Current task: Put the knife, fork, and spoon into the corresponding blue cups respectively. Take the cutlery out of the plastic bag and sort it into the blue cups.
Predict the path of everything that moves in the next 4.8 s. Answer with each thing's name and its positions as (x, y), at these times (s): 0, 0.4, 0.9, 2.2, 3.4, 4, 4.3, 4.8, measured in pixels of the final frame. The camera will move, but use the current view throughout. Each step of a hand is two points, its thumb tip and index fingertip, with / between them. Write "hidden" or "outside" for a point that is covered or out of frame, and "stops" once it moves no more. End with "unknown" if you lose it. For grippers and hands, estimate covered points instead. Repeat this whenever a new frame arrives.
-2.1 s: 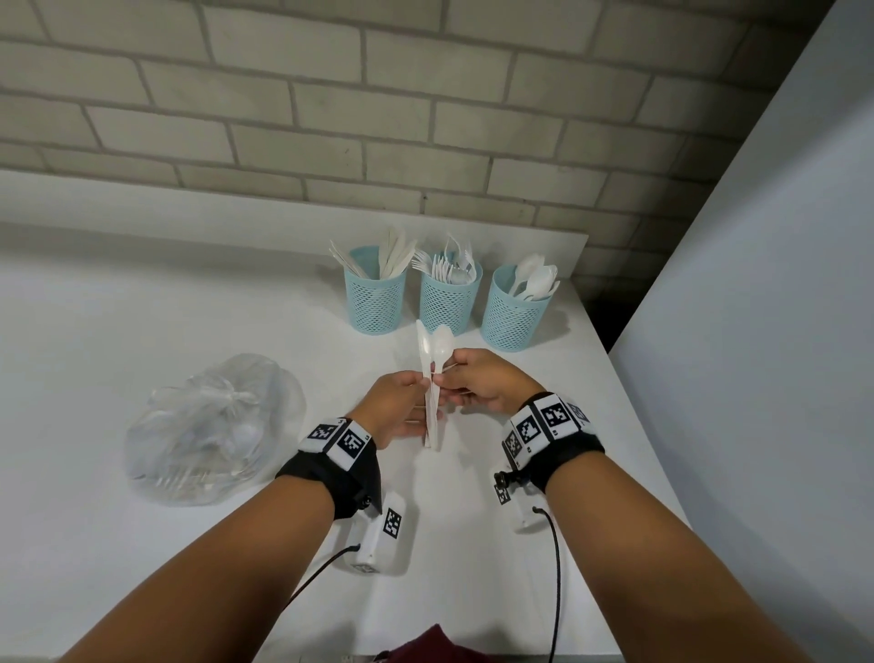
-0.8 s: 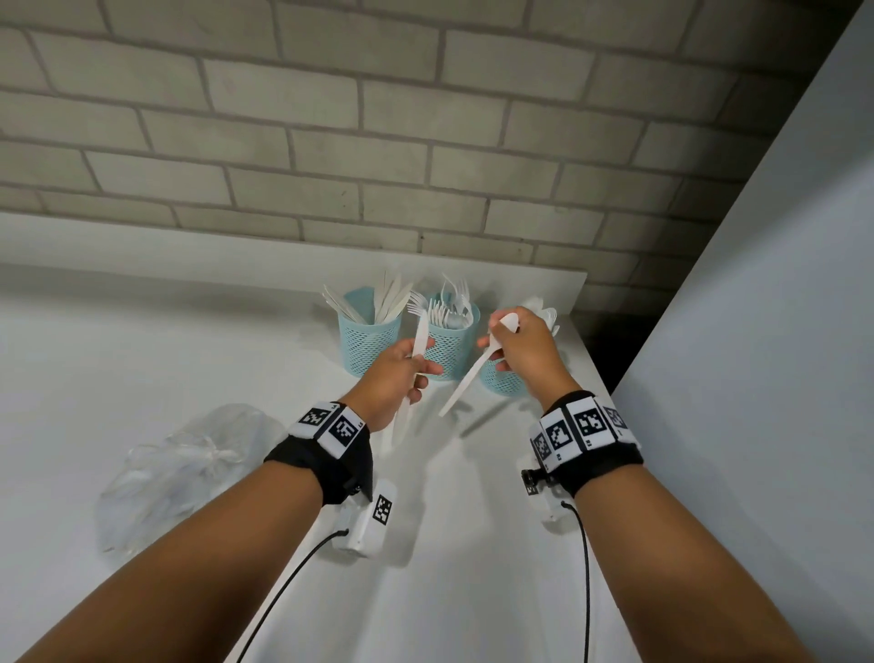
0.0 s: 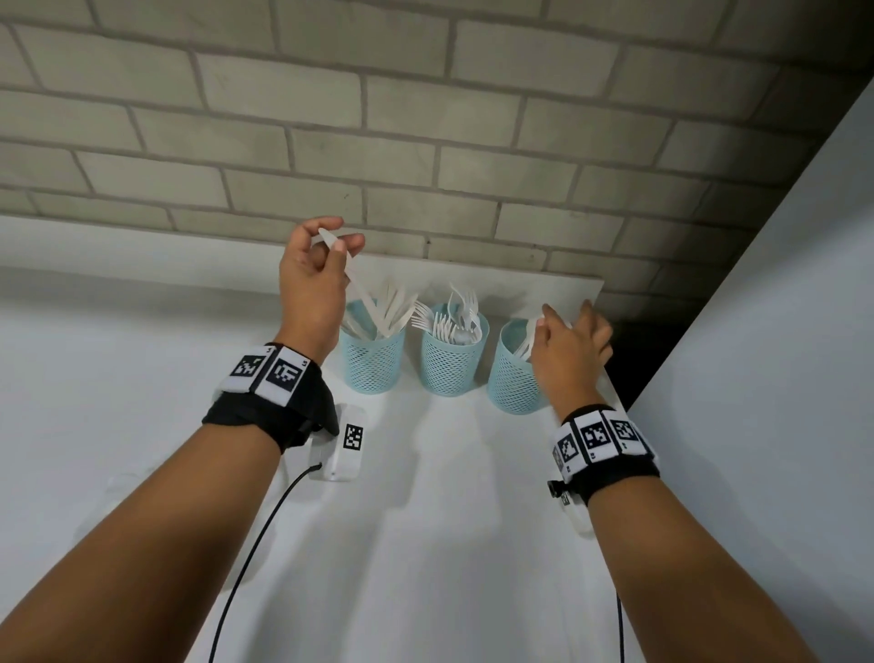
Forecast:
clear plastic bag of cutlery: (116, 503) (116, 503) (116, 503) (165, 557) (438, 498) (455, 501) (454, 490) (444, 495)
left hand: (337, 245)/(341, 225) (348, 256)/(364, 253) (378, 302)/(364, 288) (193, 510)/(145, 490) (422, 437)/(427, 409) (454, 455)/(409, 472) (444, 443)/(431, 427) (423, 434)/(421, 441)
right hand: (543, 322)/(544, 306) (538, 330)/(549, 304) (522, 330)/(524, 300) (195, 499)/(205, 484) (439, 451)/(454, 440) (463, 383)/(461, 393) (471, 425)/(488, 373) (457, 456)/(472, 455)

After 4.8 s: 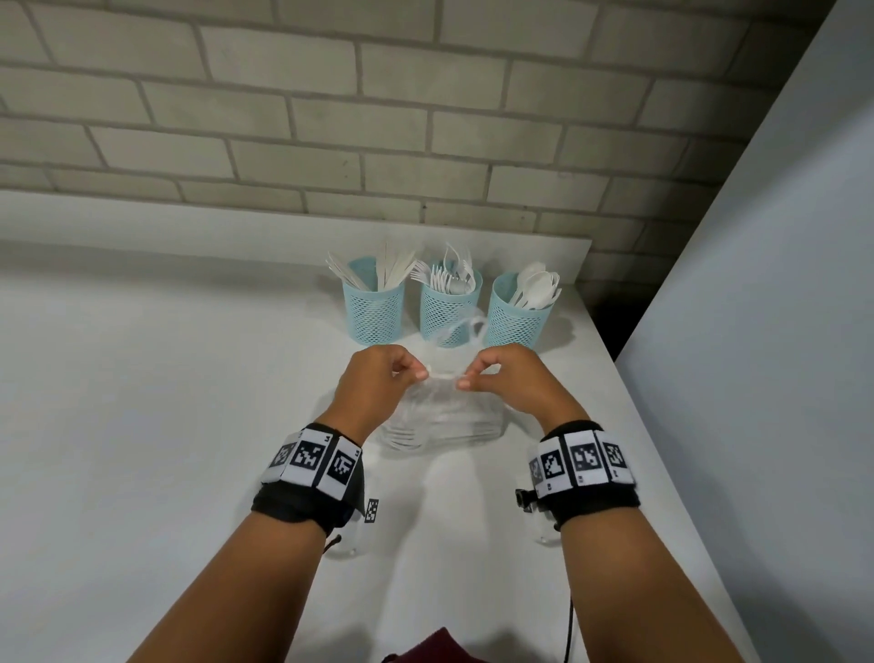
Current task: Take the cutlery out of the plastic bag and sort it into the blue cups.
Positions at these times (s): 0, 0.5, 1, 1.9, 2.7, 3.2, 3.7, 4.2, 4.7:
clear plastic bag of cutlery: (442, 414) (440, 404) (445, 382) (439, 416) (439, 410) (433, 397) (433, 402) (414, 409) (414, 396)
left hand: (423, 368)/(421, 374) (408, 345)/(404, 346) (383, 313)/(392, 287) (424, 369)/(405, 365) (398, 358)/(392, 364) (366, 349)/(377, 344) (370, 350)/(355, 353) (394, 385)/(375, 402) (353, 365)/(351, 358)
right hand: (454, 386)/(467, 386) (464, 359)/(467, 353) (492, 304)/(483, 307) (444, 373)/(451, 370) (462, 347)/(466, 335) (497, 341)/(490, 337) (508, 332)/(518, 331) (446, 384)/(447, 383) (479, 381)/(475, 371)

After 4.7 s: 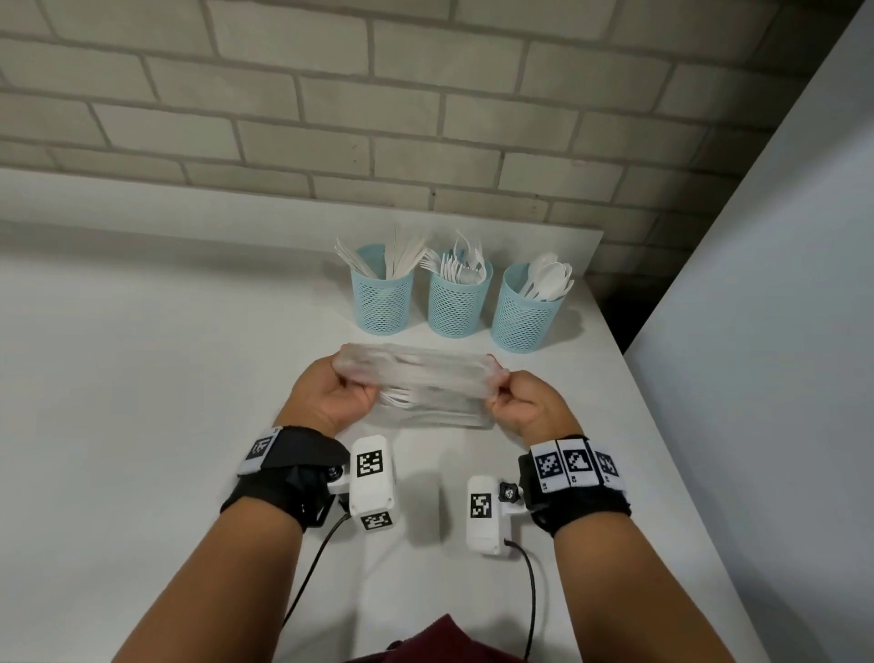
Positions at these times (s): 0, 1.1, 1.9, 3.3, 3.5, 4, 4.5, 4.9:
clear plastic bag of cutlery: (423, 385) (436, 405) (430, 373) (419, 385) (417, 384) (415, 402) (416, 409) (435, 416)
left hand: (361, 354)/(360, 346) (384, 343)/(384, 363) (352, 356)/(360, 357) (399, 371)/(398, 329) (397, 373)/(402, 330) (385, 388)/(393, 340) (381, 386)/(394, 348) (376, 374)/(383, 343)
right hand: (488, 372)/(485, 362) (488, 367)/(477, 363) (500, 362)/(499, 365) (437, 375)/(439, 366) (431, 383)/(435, 371) (426, 399)/(435, 383) (428, 422)/(430, 395) (441, 392)/(450, 385)

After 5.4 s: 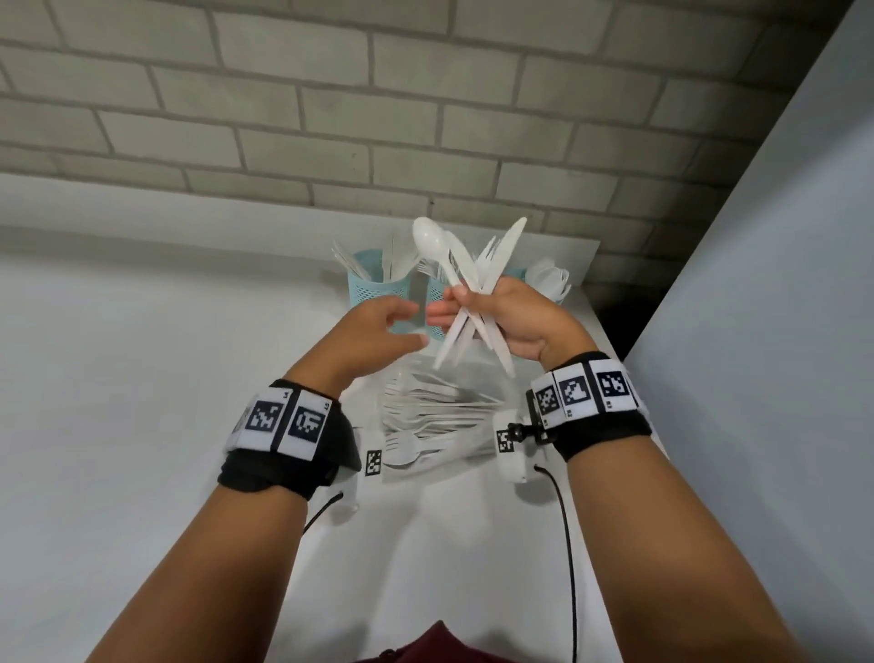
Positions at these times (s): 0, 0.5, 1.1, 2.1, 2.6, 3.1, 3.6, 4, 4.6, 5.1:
white plastic spoon: (453, 280) (415, 294) (419, 298) (415, 302) (394, 283) (333, 265) (338, 267) (387, 278) (512, 248) (526, 287)
pair of white plastic knives: (481, 290) (444, 318) (446, 321) (446, 319) (435, 299) (416, 225) (391, 249) hidden hidden hidden
white plastic fork: (474, 294) (412, 357) (408, 356) (399, 335) (394, 324) (340, 299) (347, 300) (370, 333) (410, 313) (439, 198)
left hand: (427, 338)/(421, 309) (456, 335)/(466, 348) (449, 335)/(461, 339) (431, 344)/(441, 354) (403, 317)/(421, 330) (345, 286)/(365, 301) (349, 282)/(371, 286) (394, 295)/(399, 306) (417, 299)/(429, 292) (437, 157)/(457, 149)
right hand: (450, 291)/(441, 298) (421, 302)/(402, 318) (422, 304)/(394, 303) (466, 265)/(435, 283) (440, 252)/(423, 270) (417, 182)/(411, 203) (396, 216)/(387, 212) (376, 236)/(377, 214) (563, 206)/(552, 202) (535, 268)/(532, 259)

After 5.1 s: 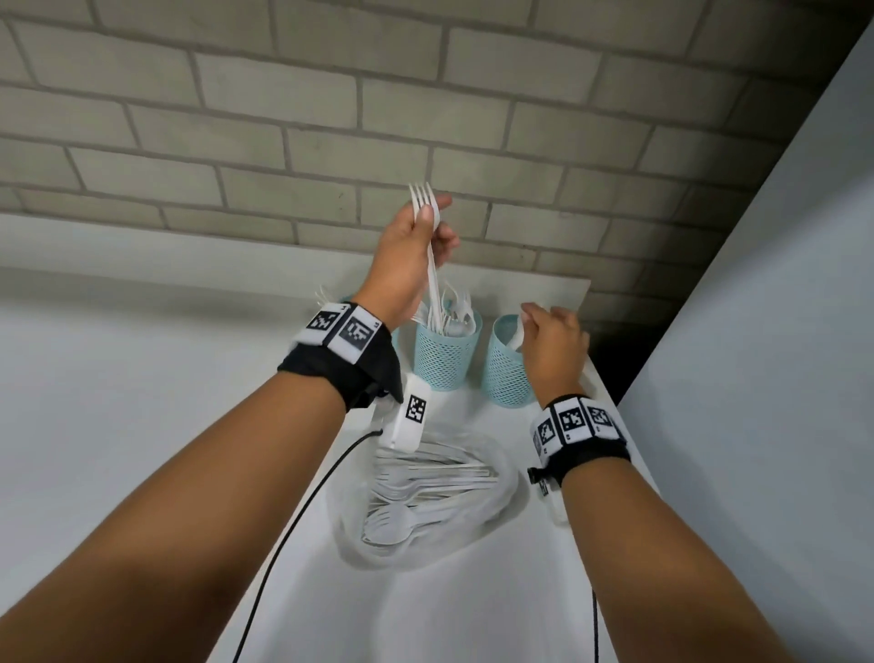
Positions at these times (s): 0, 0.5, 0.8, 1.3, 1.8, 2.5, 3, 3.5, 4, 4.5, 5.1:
clear plastic bag of cutlery: (426, 495) (426, 495) (426, 495) (426, 495) (403, 494) (401, 503) (421, 500) stops
white plastic fork: (430, 250) (453, 273) (467, 316) (469, 325) (469, 325) (469, 325) (469, 325) hidden hidden hidden hidden
bunch of white plastic knives: hidden hidden hidden hidden hidden hidden (443, 397) (429, 355) (403, 364) (394, 355) (395, 346)
white plastic fork: hidden hidden hidden hidden hidden hidden hidden (446, 359) (428, 384) (489, 287) (456, 286)
left hand: (429, 210)/(450, 202) (451, 259)/(451, 220) (455, 300)/(458, 287) (419, 386)/(407, 388) (361, 443)/(379, 412) (360, 438)/(378, 411) (399, 428)/(395, 399) (444, 364)/(458, 387) (424, 385)/(438, 379) (411, 365)/(421, 365) (392, 341)/(422, 352)
right hand: (530, 316)/(525, 306) (533, 330)/(527, 313) (535, 323)/(533, 302) (430, 440)/(417, 448) (417, 477)/(413, 458) (402, 472)/(412, 469) (418, 399)/(412, 394) (432, 311)/(414, 329) (434, 340)/(424, 344) (512, 247)/(501, 247) (440, 276)/(456, 249)

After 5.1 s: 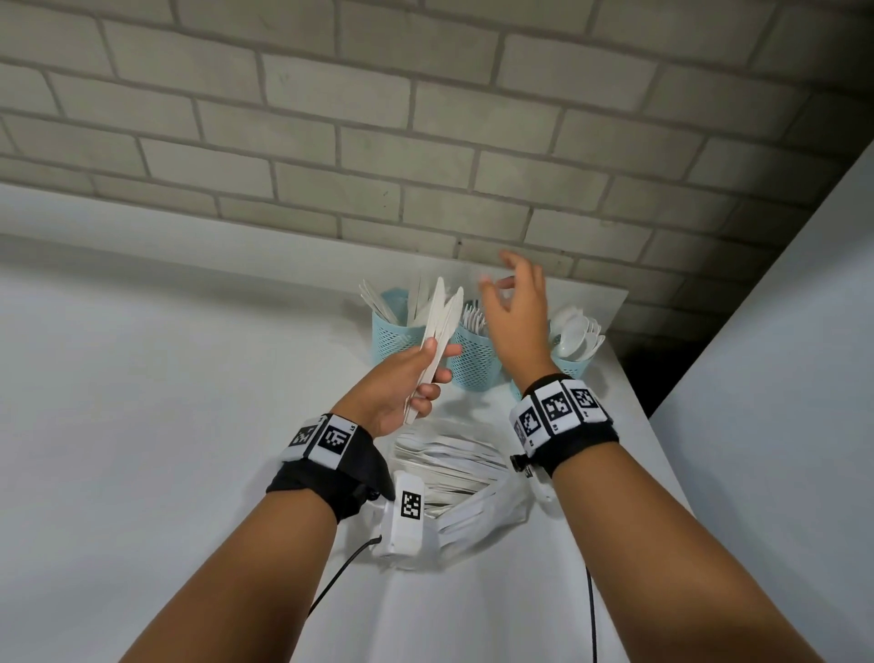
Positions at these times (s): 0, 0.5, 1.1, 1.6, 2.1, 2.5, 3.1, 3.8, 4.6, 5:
clear plastic bag of cutlery: (457, 489) (457, 489) (457, 489) (440, 494) (440, 499) (423, 493) (428, 484) (443, 479) (455, 491) (455, 491)
bunch of white plastic knives: (434, 342) (450, 331) (444, 290) (400, 304) (426, 312) stops
bunch of white plastic knives and forks: hidden hidden hidden hidden hidden hidden (424, 428) (462, 411) (455, 364) (449, 375)
left hand: (433, 337)/(461, 349) (435, 335)/(461, 365) (400, 312)/(416, 339) (390, 443)/(405, 438) (388, 426)/(413, 417) (395, 406)/(418, 397) (405, 397)/(420, 389) (391, 403)/(406, 390) (464, 369)/(484, 381) (469, 379)/(479, 388)
right hand: (484, 276)/(500, 251) (458, 284)/(455, 281) (473, 247)/(478, 240) (397, 292)/(398, 296) (427, 432)/(421, 438) (445, 462)/(440, 434) (419, 452)/(437, 423) (449, 410)/(445, 413) (454, 330)/(444, 336) (443, 343)/(463, 321)

